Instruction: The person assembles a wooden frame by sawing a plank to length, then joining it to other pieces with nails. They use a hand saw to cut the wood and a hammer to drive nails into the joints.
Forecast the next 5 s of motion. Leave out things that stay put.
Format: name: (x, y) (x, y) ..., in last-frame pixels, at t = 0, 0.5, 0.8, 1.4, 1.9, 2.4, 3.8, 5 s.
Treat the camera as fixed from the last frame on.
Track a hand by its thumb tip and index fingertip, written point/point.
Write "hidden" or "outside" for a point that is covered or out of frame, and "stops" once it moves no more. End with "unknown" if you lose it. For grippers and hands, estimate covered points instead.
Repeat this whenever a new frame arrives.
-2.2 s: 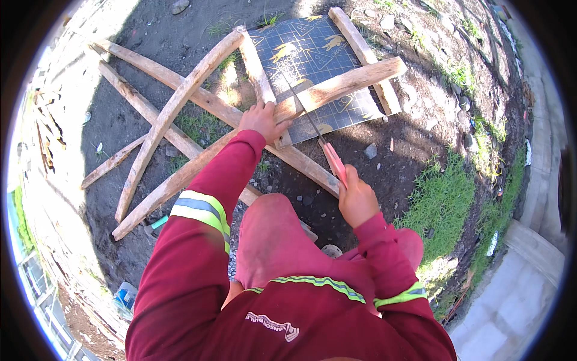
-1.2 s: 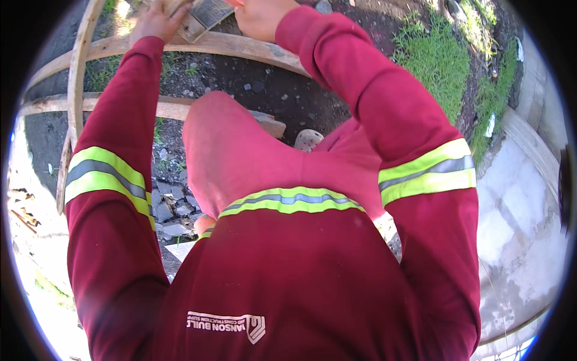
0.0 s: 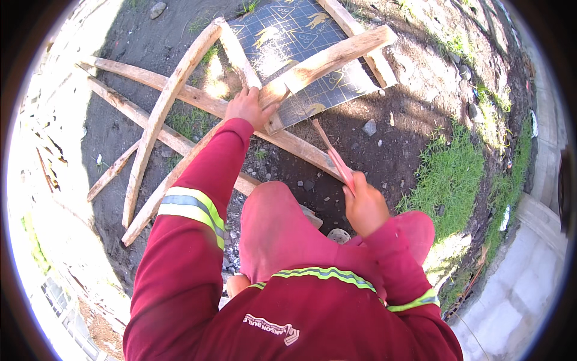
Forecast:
hand saw with orange handle: (326, 144) (331, 154) (294, 95) (307, 117) (317, 135) (330, 152) (319, 135) (308, 118)
right hand: (344, 188)/(352, 179) (345, 193)/(353, 185) (318, 139)/(325, 135) (328, 163)/(336, 157) (339, 179)/(346, 171) (345, 191)/(352, 183) (338, 175)/(346, 166) (328, 158)/(337, 151)

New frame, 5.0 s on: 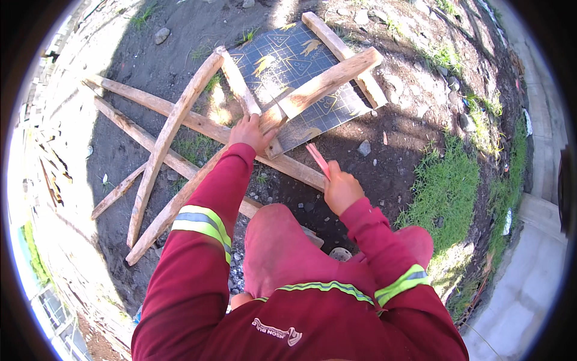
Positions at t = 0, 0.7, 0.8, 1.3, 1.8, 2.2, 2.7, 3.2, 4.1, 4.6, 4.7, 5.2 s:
hand saw with orange handle: (306, 143) (331, 181) (331, 181) (329, 174) (319, 167) (338, 188) (338, 186) (332, 176) (341, 190) (339, 185) (311, 145) (301, 131)
right hand: (326, 179)/(334, 172) (327, 187)/(331, 183) (329, 190)/(333, 184) (345, 207)/(352, 199) (340, 205)/(346, 197) (352, 220)/(357, 204) (349, 218)/(356, 208) (348, 209)/(354, 201) (354, 221)/(359, 210) (352, 219)/(358, 210) (330, 182)/(336, 175) (323, 168)/(328, 163)

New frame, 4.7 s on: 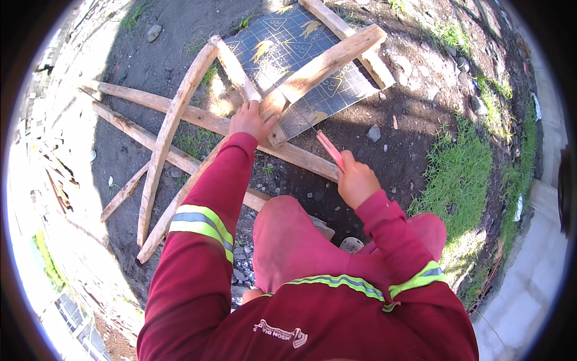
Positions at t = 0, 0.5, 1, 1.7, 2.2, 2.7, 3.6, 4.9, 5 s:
hand saw with orange handle: (316, 133) (305, 119) (297, 109) (340, 164) (338, 159) (304, 130) (331, 155) (311, 140) (311, 152)
long wooden plank with saw cut: (246, 123) (246, 122) (244, 122) (245, 122) (244, 121) (243, 127) (248, 124) (242, 133) (240, 140)
left hand: (276, 116)/(256, 109) (276, 115)/(255, 108) (276, 115)/(255, 108) (275, 115)/(255, 108) (275, 113)/(255, 105) (275, 121)/(254, 111) (279, 119)/(259, 111) (271, 128)/(254, 117) (268, 137)/(250, 125)
right hand: (338, 171)/(344, 164) (331, 157)/(336, 151) (323, 147)/(329, 141) (359, 203)/(364, 193) (355, 196)/(361, 188) (324, 168)/(330, 164) (350, 189)/(357, 180) (334, 178)/(342, 171) (336, 191)/(343, 184)

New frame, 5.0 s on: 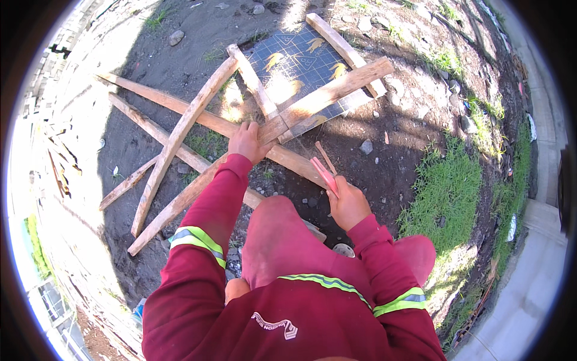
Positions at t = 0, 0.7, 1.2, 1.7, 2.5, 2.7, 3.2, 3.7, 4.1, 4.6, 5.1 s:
hand saw with orange handle: (309, 156) (328, 193) (363, 181) (365, 175) (333, 160) (329, 157) (337, 151) (346, 152) (378, 181) (363, 171) (357, 177)
long wooden plank with saw cut: (246, 145) (254, 196) (245, 198) (220, 147) (224, 159) (223, 162) (217, 180) (239, 199) (239, 199) (239, 199) (225, 177)
medium-length pale wooden plank: (177, 136) (177, 136) (177, 136) (177, 136) (177, 136) (177, 136) (177, 136) (177, 136) (187, 135) (226, 153) (223, 155)
left hand: (271, 143)/(256, 131) (284, 145)/(273, 133) (293, 188)/(280, 173) (257, 129)/(240, 123) (256, 136)/(241, 134) (250, 148)/(235, 146) (244, 171)/(232, 160) (225, 182)/(214, 167) (188, 132)/(182, 121) (256, 159)/(242, 143) (248, 171)/(233, 157)
right hand: (330, 192)/(336, 186) (344, 230)/(349, 219) (381, 236)/(382, 220) (380, 242)/(383, 223) (358, 209)/(358, 193) (355, 203)/(355, 187) (363, 202)/(363, 185) (369, 207)/(370, 189) (392, 238)/(397, 222) (377, 228)/(380, 211) (374, 237)/(376, 219)

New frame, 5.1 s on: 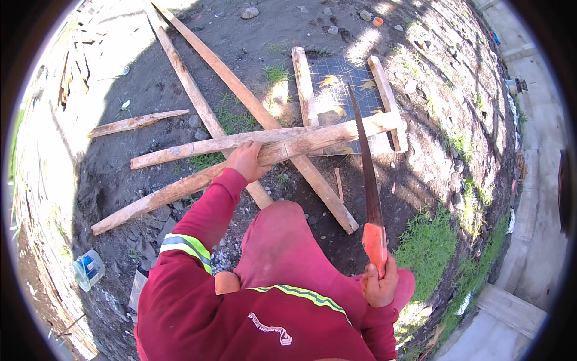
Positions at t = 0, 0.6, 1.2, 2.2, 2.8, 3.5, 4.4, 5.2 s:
hand saw with orange handle: (372, 209) (311, 143) (320, 173) (332, 187) (300, 137) (326, 182) (321, 176) (297, 138)
long wooden plank with saw cut: (243, 162) (238, 143) (238, 145) (239, 146) (240, 141) stops
left hand: (266, 167)/(258, 147) (279, 137)/(267, 121) (276, 137)/(264, 122) stops
right hand: (371, 265)/(377, 250) (325, 178)/(329, 165) (335, 209)/(340, 194) (341, 208)/(345, 195) (316, 169)/(322, 164) (337, 214)/(344, 207) (336, 212)/(343, 203) (312, 170)/(318, 166)

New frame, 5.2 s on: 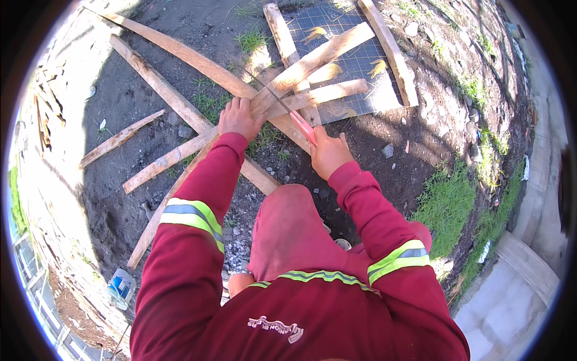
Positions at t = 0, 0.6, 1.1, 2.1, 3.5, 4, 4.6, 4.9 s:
hand saw with orange handle: (289, 111) (347, 170) (344, 168) (301, 117) (297, 111) (285, 100) (293, 108) (319, 129)
right hand: (313, 146)/(319, 139) (359, 197)/(364, 186) (355, 192)/(361, 182) (334, 157)/(340, 151) (324, 144)/(330, 136) (307, 126)/(313, 118) (320, 140)/(324, 134) (346, 158)/(352, 151)

